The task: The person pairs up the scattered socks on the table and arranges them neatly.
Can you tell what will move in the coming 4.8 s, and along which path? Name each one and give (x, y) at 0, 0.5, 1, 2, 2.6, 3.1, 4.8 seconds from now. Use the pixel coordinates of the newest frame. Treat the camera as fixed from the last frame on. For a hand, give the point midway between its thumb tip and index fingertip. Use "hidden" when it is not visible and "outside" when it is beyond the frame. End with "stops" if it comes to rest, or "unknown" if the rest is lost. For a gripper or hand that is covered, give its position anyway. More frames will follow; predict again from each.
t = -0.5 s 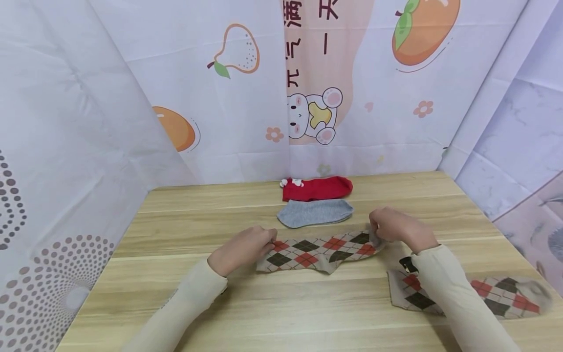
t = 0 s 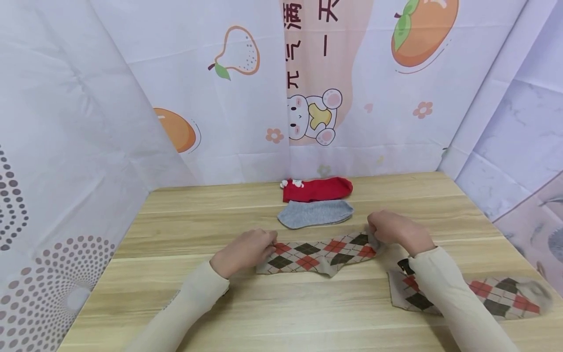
beige argyle sock: (480, 293) (480, 293) (480, 293) (480, 293) (480, 293) (480, 293) (495, 308)
left hand: (271, 251) (271, 242) (292, 249) (331, 261) (368, 268) (386, 277) (395, 285)
right hand: (377, 235) (374, 236) (414, 255) (468, 275) (507, 274) (517, 283) (551, 311)

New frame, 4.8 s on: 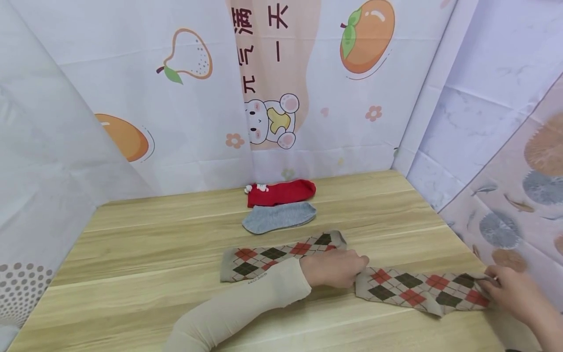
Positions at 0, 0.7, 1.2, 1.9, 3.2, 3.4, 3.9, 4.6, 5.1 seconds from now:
beige argyle sock: (425, 290) (428, 295) (421, 290) (405, 282) (365, 275) (364, 275) (353, 273) (326, 267) (310, 263)
left hand: (355, 279) (358, 289) (343, 284) (323, 277) (285, 271) (283, 271) (274, 271) (251, 272) (237, 270)
right hand: (486, 287) (489, 290) (493, 286) (482, 281) (441, 271) (439, 270) (425, 267) (399, 256) (382, 248)

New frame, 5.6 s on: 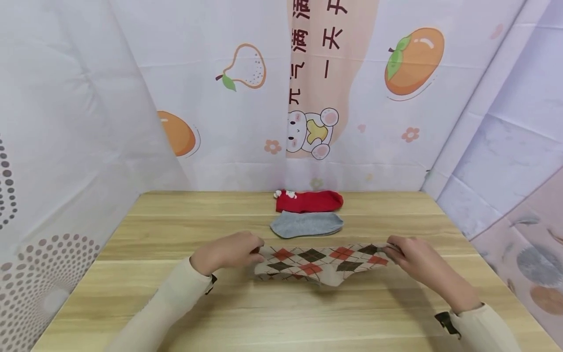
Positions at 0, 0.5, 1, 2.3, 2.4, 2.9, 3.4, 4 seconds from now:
left hand: (257, 263) (255, 264) (257, 259) (285, 278) (285, 280) (286, 284) (288, 279) unknown
right hand: (390, 257) (373, 253) (369, 252) (339, 267) stops

